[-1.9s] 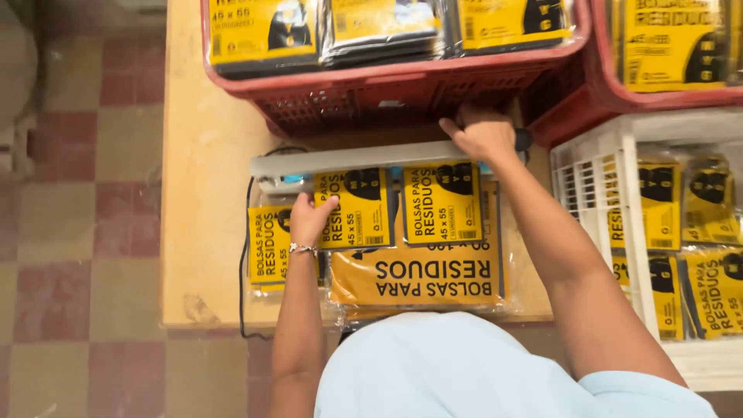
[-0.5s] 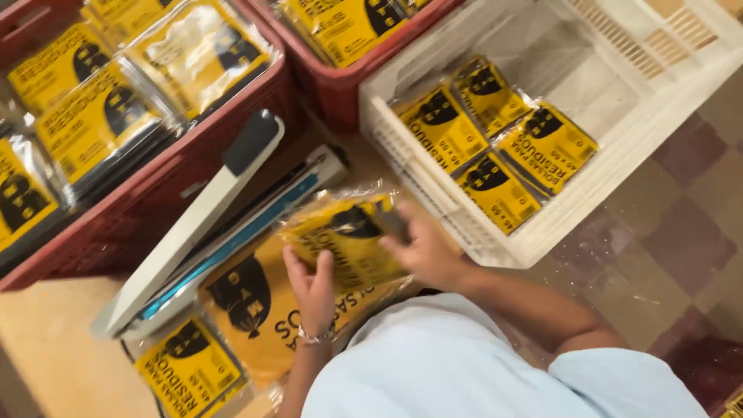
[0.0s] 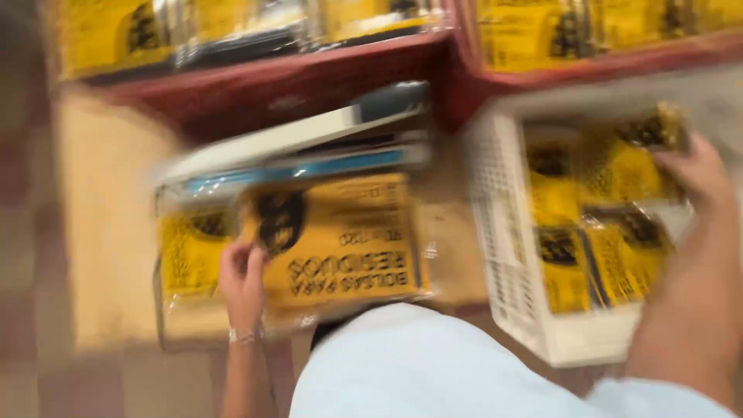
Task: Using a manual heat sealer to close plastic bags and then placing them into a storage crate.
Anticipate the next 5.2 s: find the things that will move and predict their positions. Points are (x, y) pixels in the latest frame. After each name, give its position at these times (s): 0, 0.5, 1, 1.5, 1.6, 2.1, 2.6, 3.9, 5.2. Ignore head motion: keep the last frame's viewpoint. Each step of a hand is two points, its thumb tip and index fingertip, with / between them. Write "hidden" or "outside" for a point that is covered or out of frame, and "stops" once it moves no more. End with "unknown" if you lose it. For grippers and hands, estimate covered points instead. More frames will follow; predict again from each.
white heat sealer lever with black grip: (296, 134) (296, 134) (296, 134) (296, 134) (296, 134) (296, 134) (296, 134) (292, 168) (289, 160)
small yellow garbage bag packet: (195, 252) (209, 251) (191, 274) (155, 292) (172, 290) (282, 226) (270, 218) (271, 225) (270, 218)
small yellow garbage bag packet: hidden hidden hidden (172, 285) (196, 281) (364, 212) (351, 207) (345, 205) (345, 205)
left hand: (254, 255)/(250, 249) (196, 248)/(167, 252) (174, 274)/(167, 273) (138, 296)/(122, 289) (151, 287)/(139, 277) (240, 217)/(243, 220) (225, 205)/(231, 204) (233, 211)/(234, 215) (244, 213)/(230, 208)

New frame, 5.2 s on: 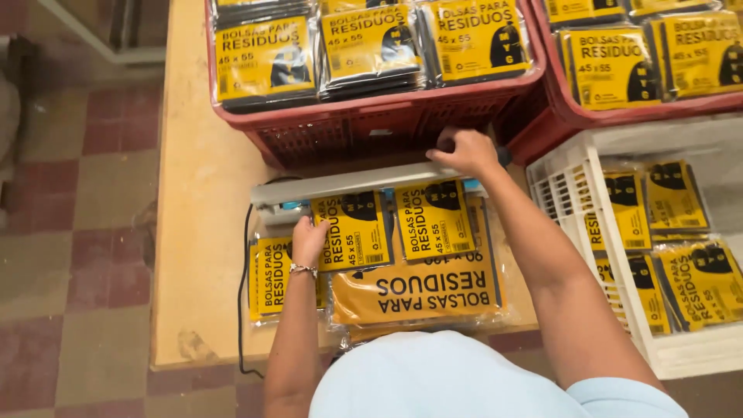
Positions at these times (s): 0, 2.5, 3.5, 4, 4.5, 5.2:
white heat sealer lever with black grip: (381, 176) (401, 159) stops
small yellow garbage bag packet: (284, 276) (296, 268) (289, 289) (368, 259) (368, 255) (364, 254)
small yellow garbage bag packet: hidden hidden (312, 274) (438, 244) (444, 231) (424, 254)
left hand: (332, 225)/(313, 221) (287, 253)/(260, 262) (277, 293)/(261, 281) (341, 232)/(336, 228) (413, 224)/(405, 206) (337, 232)/(325, 232)
right hand: (427, 154)/(439, 147) (543, 197)/(547, 184) (341, 266)/(329, 254) (458, 227)/(455, 217) (470, 232)/(467, 231) (452, 230)/(451, 227)

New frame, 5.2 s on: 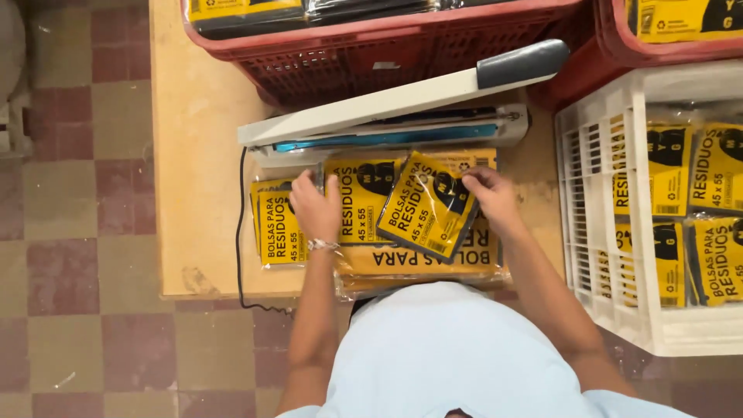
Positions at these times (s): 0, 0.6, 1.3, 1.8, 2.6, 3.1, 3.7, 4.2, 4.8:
white heat sealer lever with black grip: (404, 99) (404, 99) (404, 99) (404, 99) (395, 113) (380, 123) (381, 116) (378, 120) (377, 121)
small yellow garbage bag packet: (363, 202) (352, 181) (350, 175) stops
small yellow garbage bag packet: (428, 206) (436, 178) (439, 169) stops
left hand: (336, 177)/(323, 176) (310, 150)/(313, 151) (304, 147)/(307, 150) (304, 145)/(304, 150) (302, 151)/(300, 151) (311, 157)/(306, 160) (315, 168)/(307, 173) (317, 169)/(308, 171) (321, 169)/(306, 163)
right hand: (460, 182)/(460, 178) (452, 133)/(450, 128) (401, 186)/(406, 147) (404, 191)/(405, 151) (452, 85)/(469, 86) (446, 85)/(458, 91) (422, 93)/(454, 89) (420, 96)/(451, 93) (451, 88)/(456, 86)

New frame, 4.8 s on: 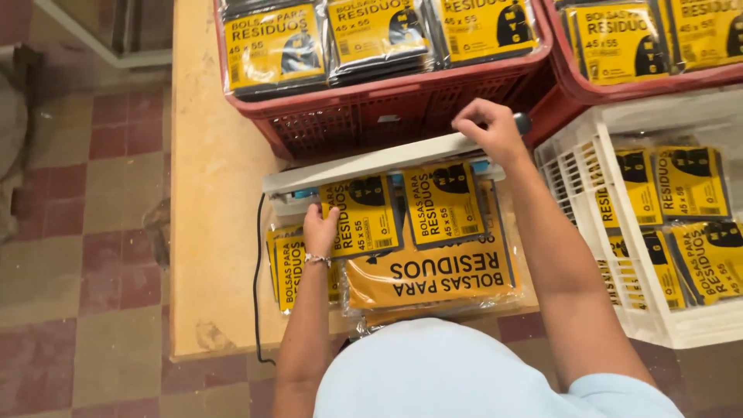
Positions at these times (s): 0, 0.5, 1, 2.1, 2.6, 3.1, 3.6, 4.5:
white heat sealer lever with black grip: (395, 157) (415, 134) stops
small yellow garbage bag packet: (360, 215) (396, 215) (498, 217) hidden hidden hidden hidden hidden
small yellow garbage bag packet: (443, 203) (449, 200) (505, 214) hidden hidden hidden hidden hidden
small yellow garbage bag packet: (300, 269) (300, 269) (300, 269) (309, 257) (294, 241) (385, 236) (425, 252) (360, 225)
small yellow garbage bag packet: hidden hidden hidden hidden (301, 246) (389, 232) (435, 256) (438, 216)
left hand: (338, 209)/(321, 206) (373, 221)/(368, 208) (483, 211)/(460, 203) (306, 251)/(272, 258) (290, 264)/(276, 263) (349, 248)/(361, 241) (371, 262)/(372, 259) (320, 202)/(312, 201)
right hand: (453, 127)/(457, 126) (446, 219)/(447, 214) (532, 235)/(555, 204) unknown

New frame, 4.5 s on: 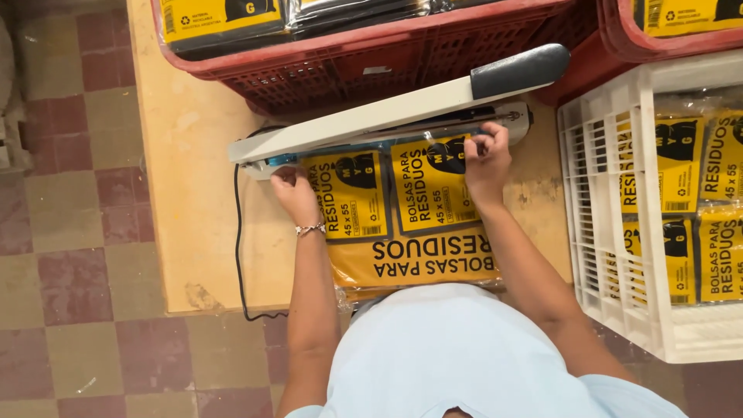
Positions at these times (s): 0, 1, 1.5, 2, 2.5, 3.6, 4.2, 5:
white heat sealer lever with black grip: (398, 110) (398, 110) (384, 124) (376, 129) (376, 131) (387, 115) stops
small yellow garbage bag packet: (346, 195) (345, 187) (351, 186) (349, 189) (346, 191) (346, 187) (397, 218) (558, 216)
small yellow garbage bag packet: (437, 183) (437, 174) (440, 176) (440, 176) (440, 176) (440, 176) (444, 169) (584, 218)
left hand: (300, 170)/(291, 168) (297, 161)/(287, 165) (300, 162)/(291, 166) (311, 174)/(293, 175) (325, 182)/(302, 181) (325, 182)/(316, 178) (375, 218)/(375, 198) (500, 229)/(502, 202)
right hand: (469, 142)/(482, 128) (417, 169)/(425, 151) (453, 99)/(473, 101) (429, 98)/(451, 90) (423, 104)/(454, 90) (465, 68)/(458, 63) (451, 174)/(467, 164) (626, 247)/(637, 215)

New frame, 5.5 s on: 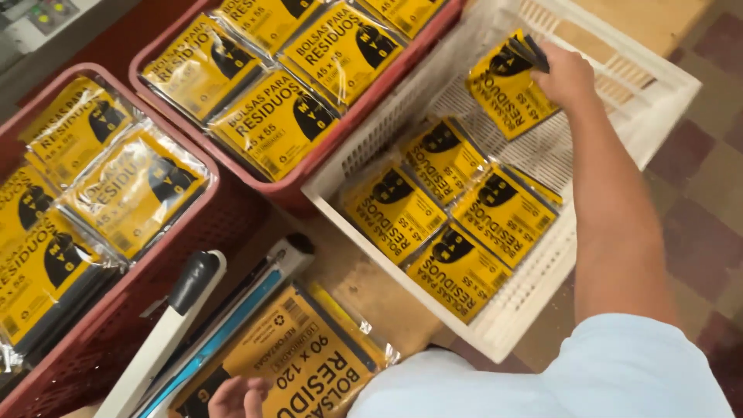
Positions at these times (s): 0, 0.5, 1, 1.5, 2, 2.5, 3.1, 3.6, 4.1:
stack of yellow garbage bag packets: (75, 125) (75, 125) (75, 125) outside outside outside outside outside outside
left hand: (251, 387)/(242, 380) (104, 411)/(106, 407) outside outside outside outside outside outside outside

